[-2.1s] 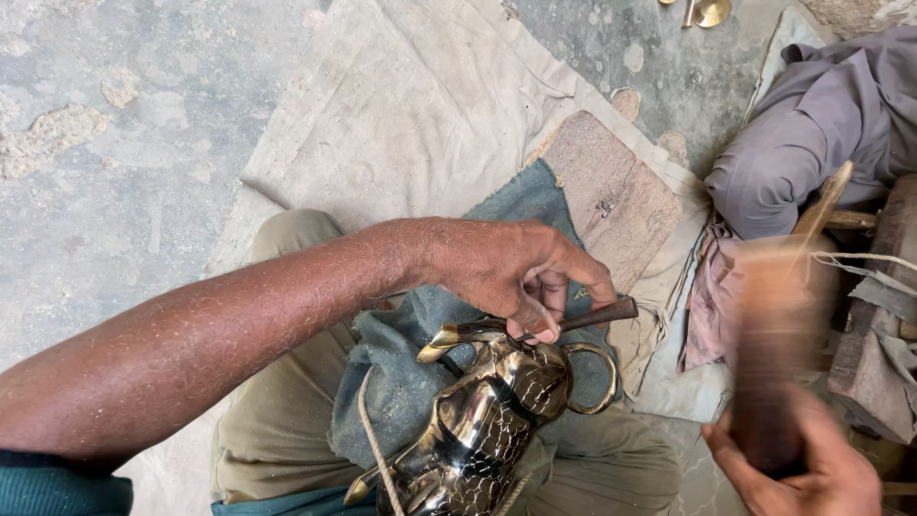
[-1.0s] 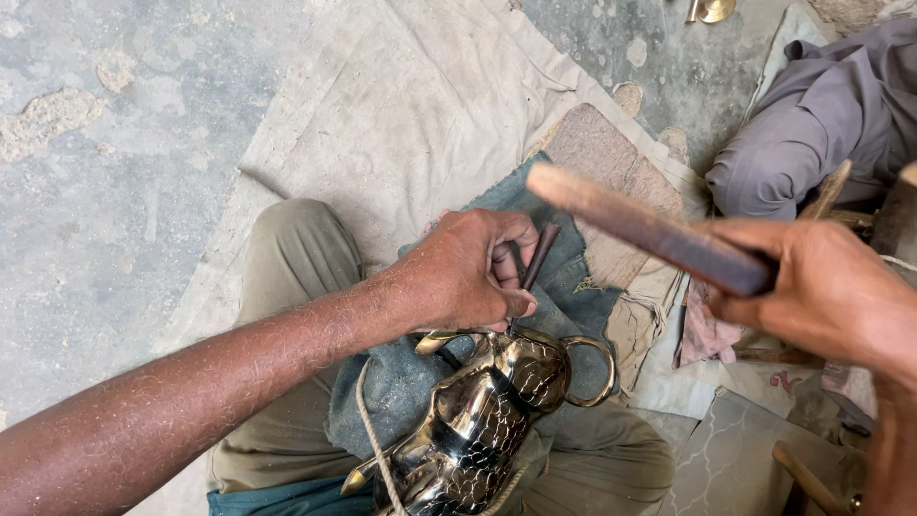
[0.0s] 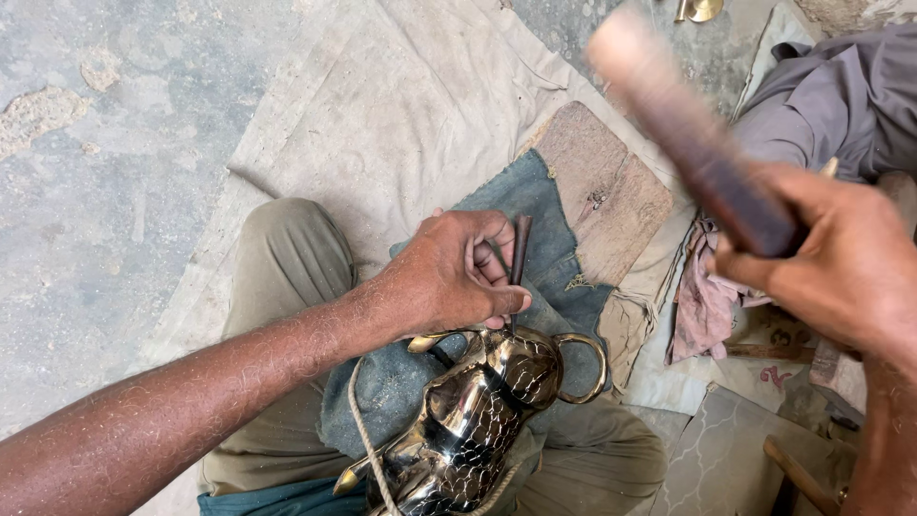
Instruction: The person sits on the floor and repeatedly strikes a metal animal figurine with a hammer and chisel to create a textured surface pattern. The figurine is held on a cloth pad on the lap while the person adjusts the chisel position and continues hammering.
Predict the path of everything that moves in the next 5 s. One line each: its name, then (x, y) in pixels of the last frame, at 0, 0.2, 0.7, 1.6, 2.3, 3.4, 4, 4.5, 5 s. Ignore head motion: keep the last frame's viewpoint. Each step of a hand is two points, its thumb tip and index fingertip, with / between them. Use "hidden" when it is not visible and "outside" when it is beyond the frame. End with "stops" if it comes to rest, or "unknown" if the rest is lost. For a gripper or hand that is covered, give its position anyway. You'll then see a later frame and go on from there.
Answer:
wooden mallet stick: (702, 148) (683, 144) (859, 192) (700, 428) (804, 406) (788, 359) (683, 392) (532, 440) (533, 464)
small metal chisel: (517, 265) (518, 266) (568, 273) (585, 336) (576, 305) (565, 286) (562, 298) outside (397, 452)
left hand: (523, 297)/(497, 285) (523, 303)/(497, 287) (547, 310)/(569, 268) (544, 353)/(608, 346) (550, 329)/(597, 301) (544, 319)/(575, 273) (544, 323)/(584, 297) outside (398, 487)/(392, 462)
right hand: (718, 273)/(726, 210) (704, 257)/(705, 198) (768, 260)/(801, 210) (689, 465)/(711, 452) (693, 449)/(719, 434) (712, 419)/(729, 395) (646, 449)/(664, 433) (526, 441)/(550, 423) (494, 480)/(507, 456)

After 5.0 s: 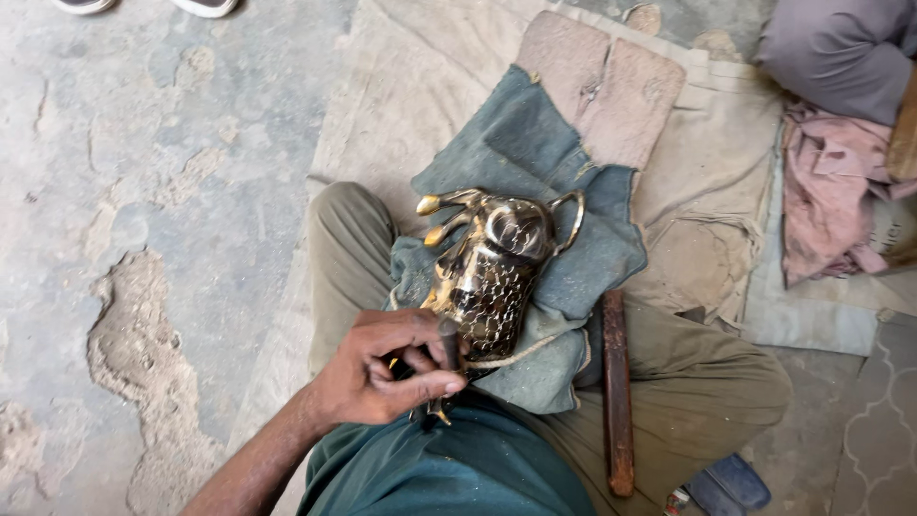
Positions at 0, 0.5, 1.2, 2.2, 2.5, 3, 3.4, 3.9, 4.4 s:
wooden mallet stick: (618, 391) (618, 391) (618, 391) (800, 344) (696, 207) (642, 209) (838, 163) (653, 244) (654, 249)
small metal chisel: (450, 355) (440, 336) (432, 335) (488, 228) (497, 225) (502, 230) (498, 227) (492, 224) (500, 228)
left hand: (454, 385)/(447, 366) (444, 371)/(433, 358) (431, 370)/(424, 351) (502, 260)/(484, 212) (507, 257)/(489, 203) (517, 261)/(498, 213) (517, 255)/(491, 233) (517, 252)/(485, 239) (526, 254)/(516, 215)
right hand: (592, 430)/(601, 404) (583, 406)/(602, 378) (613, 405)/(643, 374) (714, 382)/(777, 296) (752, 296)/(775, 190) (751, 283)/(735, 166) (741, 258)/(762, 199) (771, 323)/(759, 204) (747, 331)/(742, 209)

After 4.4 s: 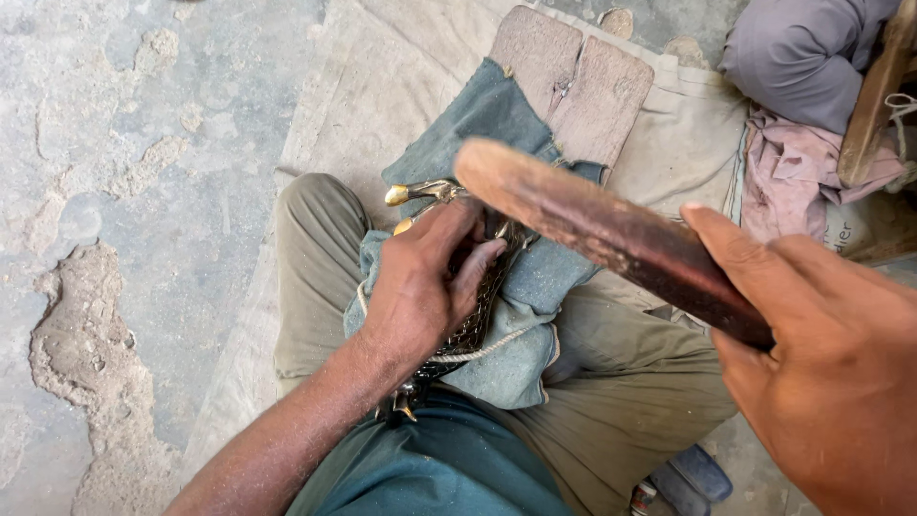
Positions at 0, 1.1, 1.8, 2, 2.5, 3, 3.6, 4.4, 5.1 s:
wooden mallet stick: (623, 244) (658, 287) (690, 374) (662, 391) (612, 383) (609, 378) (728, 344) (781, 251) (736, 123)
small metal chisel: (471, 222) (526, 232) (553, 279) (548, 289) (520, 177) (518, 160) (564, 180) (579, 191) (547, 175)
left hand: (498, 249)/(488, 209) (512, 257)/(542, 215) (529, 259)/(553, 266) (539, 280)/(555, 285) (503, 213)/(534, 165) (503, 196)/(526, 152) (540, 215)/(570, 178) (549, 224)/(587, 175) (524, 211)/(544, 171)
right hand: (711, 324)/(707, 204) (671, 346)/(708, 282) (589, 391)/(620, 383) (581, 392)/(612, 385) (581, 384)/(598, 371) (577, 385)/(594, 366) (646, 377)/(681, 342) (704, 318)/(720, 275) (707, 231)/(710, 187)

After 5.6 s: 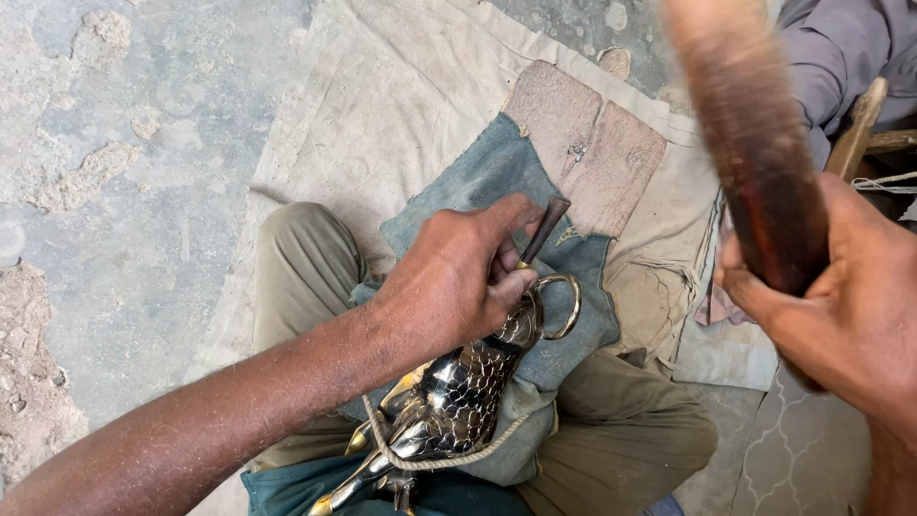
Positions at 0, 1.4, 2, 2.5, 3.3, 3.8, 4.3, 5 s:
wooden mallet stick: (759, 158) (757, 462) (787, 262) (669, 180) (690, 270) (688, 379) (654, 428) (700, 181)
small metal chisel: (540, 236) (586, 338) (525, 225) (509, 234) (559, 248) (575, 295) (566, 317) (507, 236)
left hand: (525, 279)/(533, 231) (561, 319)/(609, 328) (521, 261)/(522, 216) (517, 276)/(502, 232) (530, 284)/(551, 242) (541, 291)/(590, 274) (555, 297)/(607, 307) (508, 279)/(505, 227)
right hand: (725, 264)/(743, 211) (640, 400)/(664, 404) (723, 339)/(777, 274) (719, 255)/(726, 161) (704, 343)/(731, 286) (640, 409)/(666, 393) (593, 419)/(620, 418) (727, 267)/(723, 184)

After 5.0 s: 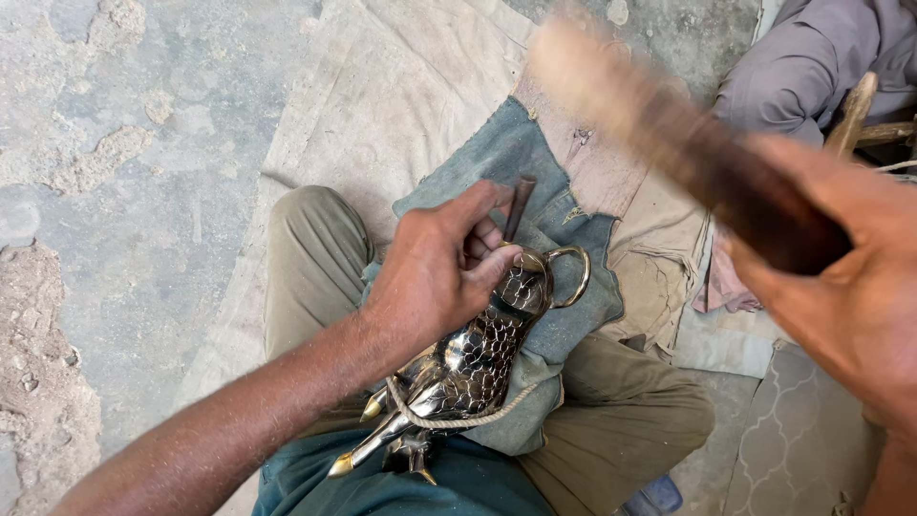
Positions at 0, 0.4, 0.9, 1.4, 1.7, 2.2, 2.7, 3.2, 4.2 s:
wooden mallet stick: (702, 158) (643, 213) (654, 222) (698, 253) (766, 325) (703, 393) (776, 418) (757, 234) outside
small metal chisel: (516, 215) (505, 231) (513, 228) (563, 235) (575, 263) (579, 305) (552, 244) (504, 222) (495, 245)
left hand: (516, 257)/(514, 206) (515, 264)/(495, 227) (522, 263)/(512, 225) (539, 272)/(548, 234) (544, 279)/(579, 245) (548, 307)/(600, 291) (542, 268)/(577, 232) (514, 267)/(504, 224) (519, 275)/(492, 255)
right hand: (727, 240)/(724, 159) (740, 243)/(706, 152) (743, 251)/(751, 173) (706, 341)/(728, 277) (664, 370)/(696, 350) (607, 392)/(636, 387) (653, 382)/(696, 383) (755, 342)/(773, 263) (770, 318)/(813, 272)

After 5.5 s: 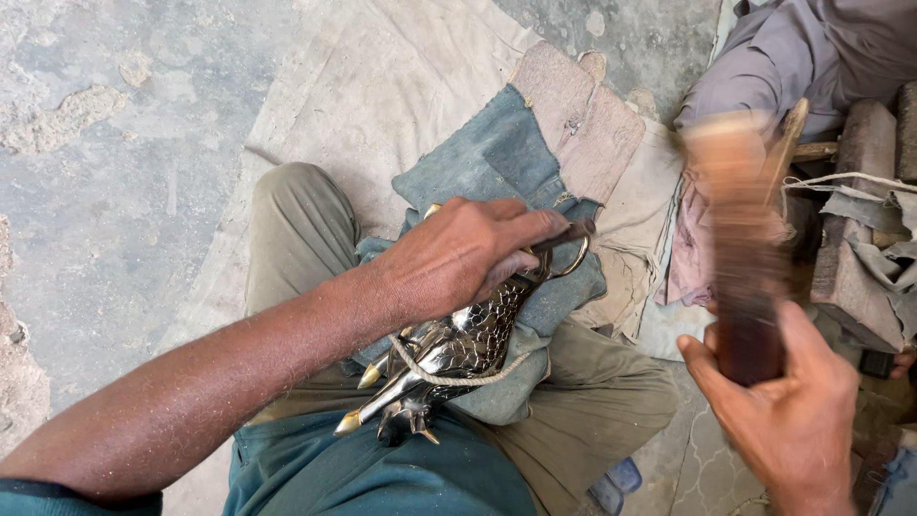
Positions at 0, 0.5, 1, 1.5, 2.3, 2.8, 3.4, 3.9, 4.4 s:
wooden mallet stick: (745, 258) (715, 403) (678, 416) (659, 411) (728, 417) (714, 301) (758, 252) (773, 314) (758, 411)
small metal chisel: (562, 236) (571, 293) (586, 293) (576, 296) (572, 271) (515, 238) (531, 242) (569, 264) (577, 289)
left hand: (536, 268)/(564, 224) (551, 280)/(594, 278) (558, 291)/(594, 280) (558, 284)/(613, 289) (557, 270)/(591, 262) (517, 267)/(514, 220) (525, 268)/(529, 228) (545, 282)/(582, 244) (546, 279)/(596, 273)
right hand: (681, 346)/(723, 308) (622, 385)/(647, 390) (589, 392)/(612, 394) (566, 403)/(593, 399) (607, 400)/(637, 399) (726, 364)/(759, 324) (742, 330)/(770, 301) (701, 360)/(723, 357) (655, 370)/(682, 376)

